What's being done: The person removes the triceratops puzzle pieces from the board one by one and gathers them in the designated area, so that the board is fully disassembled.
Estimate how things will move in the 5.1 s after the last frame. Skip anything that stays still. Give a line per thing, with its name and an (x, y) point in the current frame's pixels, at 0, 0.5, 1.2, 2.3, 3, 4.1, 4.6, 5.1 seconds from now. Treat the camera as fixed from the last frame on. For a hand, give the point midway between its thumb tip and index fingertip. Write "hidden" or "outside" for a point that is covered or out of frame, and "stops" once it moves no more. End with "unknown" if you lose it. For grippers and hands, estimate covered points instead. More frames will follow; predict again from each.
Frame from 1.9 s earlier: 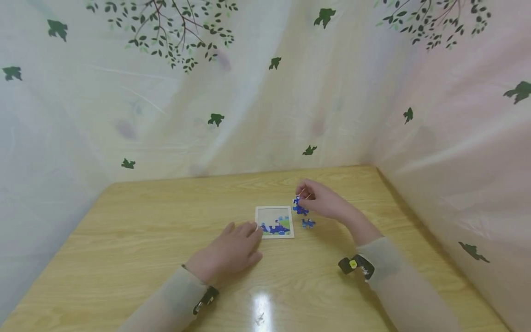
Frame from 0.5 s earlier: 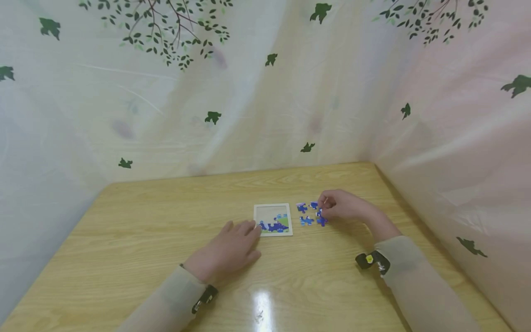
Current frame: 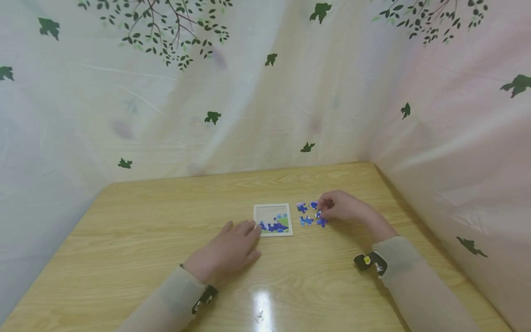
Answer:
light blue and green puzzle piece: (282, 218) (282, 218) (282, 218) (282, 218) (280, 218) (281, 217) (281, 215) (298, 204)
right hand: (320, 215) (320, 216) (320, 216) (283, 213) (282, 218) (282, 218) (283, 214) (300, 202)

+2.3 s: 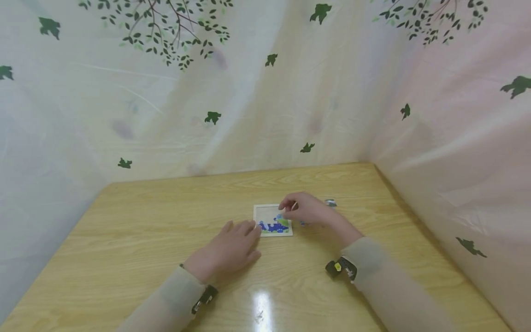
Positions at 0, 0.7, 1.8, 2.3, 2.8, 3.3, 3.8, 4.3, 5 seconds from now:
light blue and green puzzle piece: (281, 218) (280, 218) (281, 217) (281, 215) (298, 204) (321, 204) (332, 210) (335, 217) (334, 218)
right hand: (283, 213) (281, 218) (282, 218) (283, 214) (300, 202) (322, 204) (334, 210) (338, 213) (336, 216)

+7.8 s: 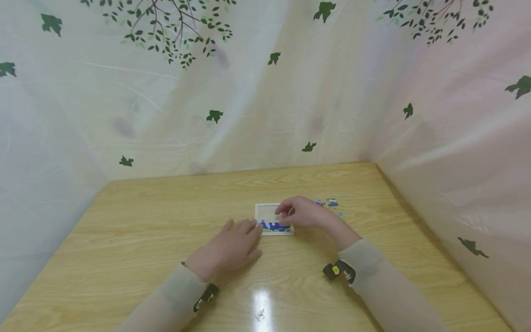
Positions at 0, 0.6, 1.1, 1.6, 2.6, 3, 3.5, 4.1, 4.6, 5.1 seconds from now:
blue puzzle piece with green corner: (264, 225) (264, 225) (262, 225) (262, 225) (274, 213) (292, 214) (307, 223) (309, 231) (309, 233) (308, 235)
right hand: (278, 220) (265, 223) (265, 225) (266, 225) (279, 209) (295, 210) (311, 217) (310, 227) stops

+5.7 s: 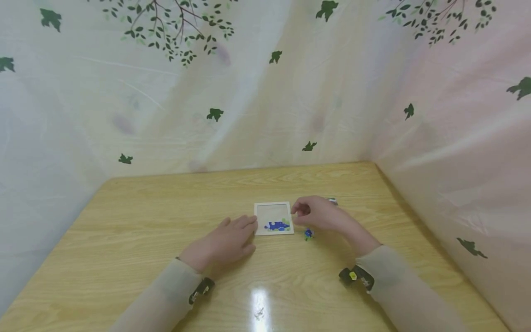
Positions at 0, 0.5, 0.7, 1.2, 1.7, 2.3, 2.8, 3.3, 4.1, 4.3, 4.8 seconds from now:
wide dark blue puzzle piece: (273, 226) (273, 226) (273, 226) (272, 226) (273, 226) (273, 224) (272, 219) (284, 210) (319, 218) (322, 224) (326, 234)
right hand: (294, 218) (273, 223) (272, 224) (272, 227) (273, 227) (273, 225) (272, 221) (284, 212) (319, 216) (323, 221) (328, 231)

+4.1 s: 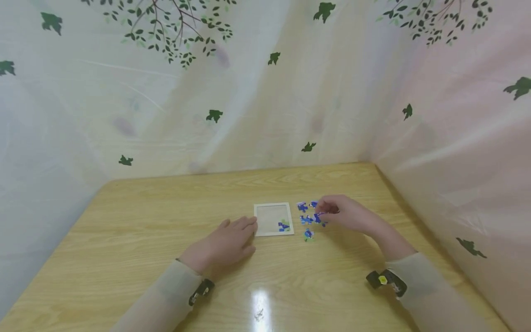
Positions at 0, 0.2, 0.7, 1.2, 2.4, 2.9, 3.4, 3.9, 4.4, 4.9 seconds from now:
wide dark blue puzzle piece: (318, 219) (321, 224) (325, 235) stops
blue puzzle piece with green tab: (284, 226) (284, 226) (284, 226) (284, 226) (284, 226) (284, 226) (282, 227) (282, 226) (284, 224) (303, 215)
right hand: (318, 216) (322, 221) (328, 232) (327, 233) (300, 216) (283, 221) (283, 225) (284, 225) (285, 218) (303, 212)

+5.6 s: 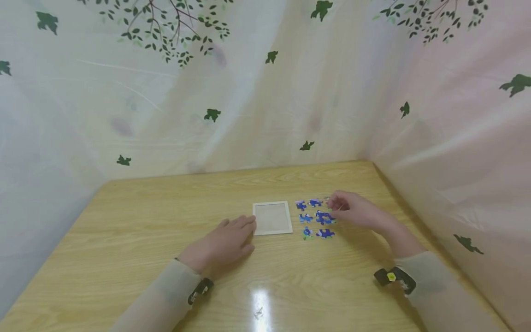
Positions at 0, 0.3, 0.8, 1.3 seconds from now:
blue puzzle piece with green tab: (329, 219) (340, 224) (343, 231) (342, 232)
right hand: (329, 212) (338, 218) (343, 226) (341, 228)

